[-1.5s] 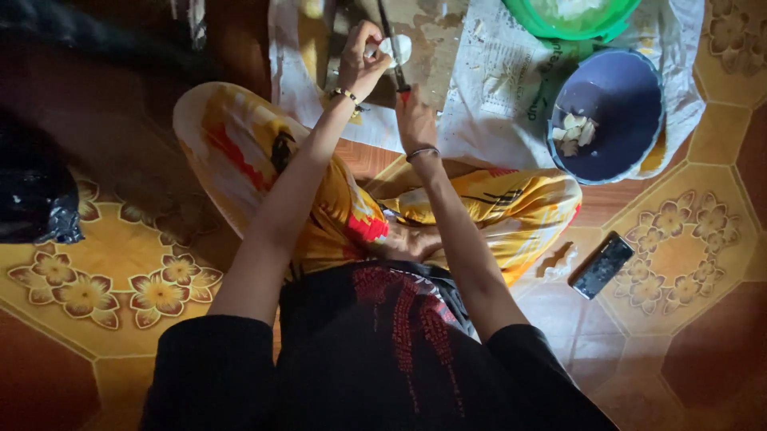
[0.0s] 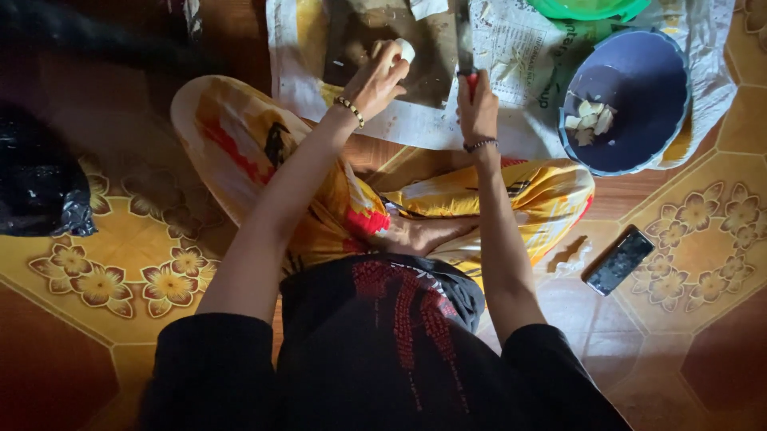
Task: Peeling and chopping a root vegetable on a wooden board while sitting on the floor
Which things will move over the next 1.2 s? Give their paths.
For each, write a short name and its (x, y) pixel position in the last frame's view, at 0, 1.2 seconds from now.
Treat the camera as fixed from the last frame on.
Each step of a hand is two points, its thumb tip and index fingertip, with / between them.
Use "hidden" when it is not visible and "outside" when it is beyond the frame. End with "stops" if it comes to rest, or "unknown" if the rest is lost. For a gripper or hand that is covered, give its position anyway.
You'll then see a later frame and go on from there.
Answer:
kitchen knife with red and black handle: (465, 46) (469, 78)
left hand: (403, 90)/(406, 68) (400, 25)/(400, 7)
right hand: (461, 81)/(466, 84) (459, 126)/(454, 135)

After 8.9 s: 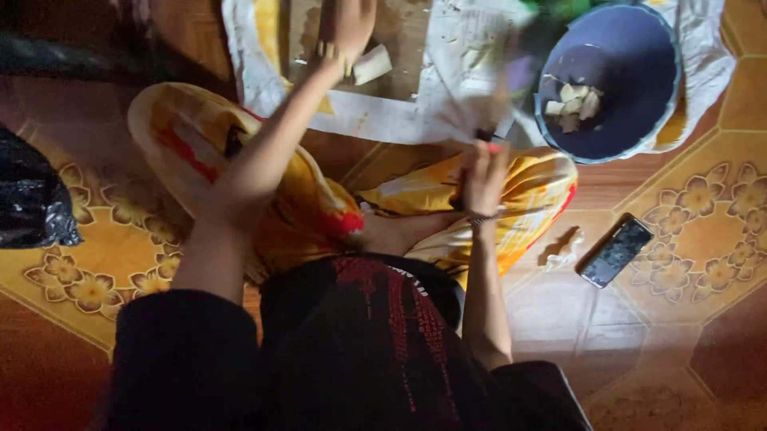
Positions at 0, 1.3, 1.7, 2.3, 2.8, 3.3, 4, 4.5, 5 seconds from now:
kitchen knife with red and black handle: (497, 102) (387, 61) (383, 66) (380, 64) (383, 60) (380, 62) (381, 66) (377, 48) (382, 63)
left hand: (365, 15)/(371, 7) (370, 75)/(375, 68) (373, 74)/(376, 62) (373, 76)/(376, 65) (374, 74)/(376, 61) (373, 74)/(374, 64) (374, 77)/(376, 68) stops
right hand: (481, 148)/(478, 151) (401, 113)/(412, 104) (399, 120)/(412, 110) (393, 113)/(405, 104) (397, 111)/(410, 104) (396, 119)/(407, 113) (397, 118)/(405, 112) (396, 100)/(405, 95) (396, 117)/(409, 99)

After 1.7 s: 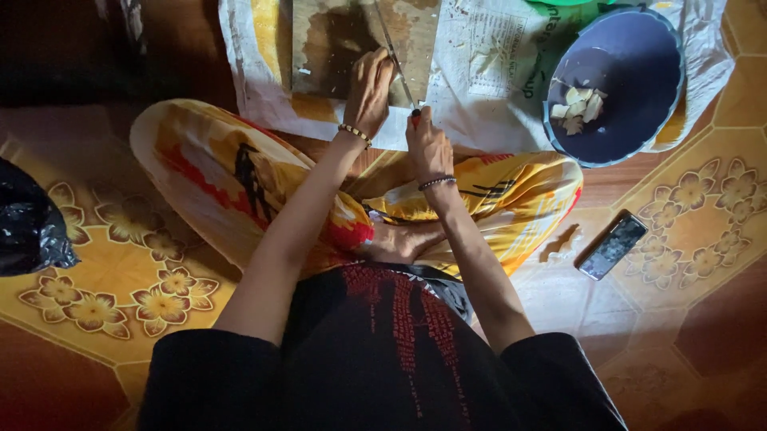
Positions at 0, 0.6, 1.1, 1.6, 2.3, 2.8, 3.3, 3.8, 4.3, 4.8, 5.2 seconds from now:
kitchen knife with red and black handle: (398, 67) (395, 65) (398, 60) (395, 63) (395, 67) (392, 48) (397, 64) (389, 48) (393, 62) (397, 56) (393, 64)
right hand: (412, 122)/(426, 113) (407, 115)/(418, 107) (410, 113)/(423, 107) (409, 122)/(420, 116) (410, 121)/(419, 114) (409, 102)/(418, 97) (409, 120)/(422, 101) (402, 102)/(417, 88) (410, 121)/(421, 107) (411, 111)/(424, 97) (408, 120)/(422, 101)

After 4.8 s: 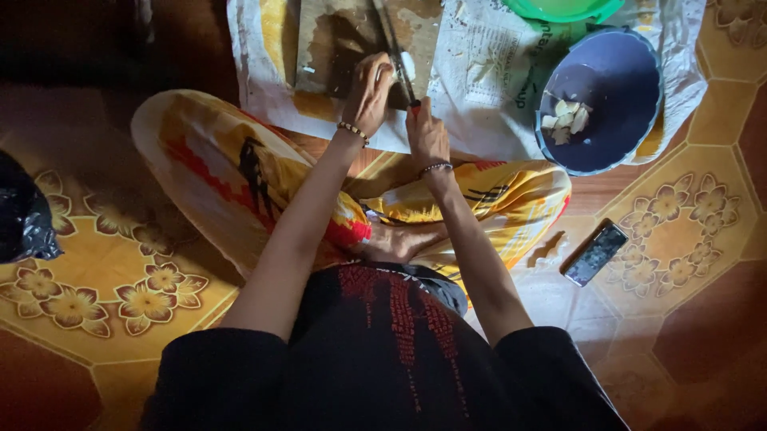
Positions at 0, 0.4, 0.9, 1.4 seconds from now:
right hand: (409, 114)/(422, 102) (405, 123)/(420, 106) (396, 101)/(409, 86) (403, 118)/(416, 101)

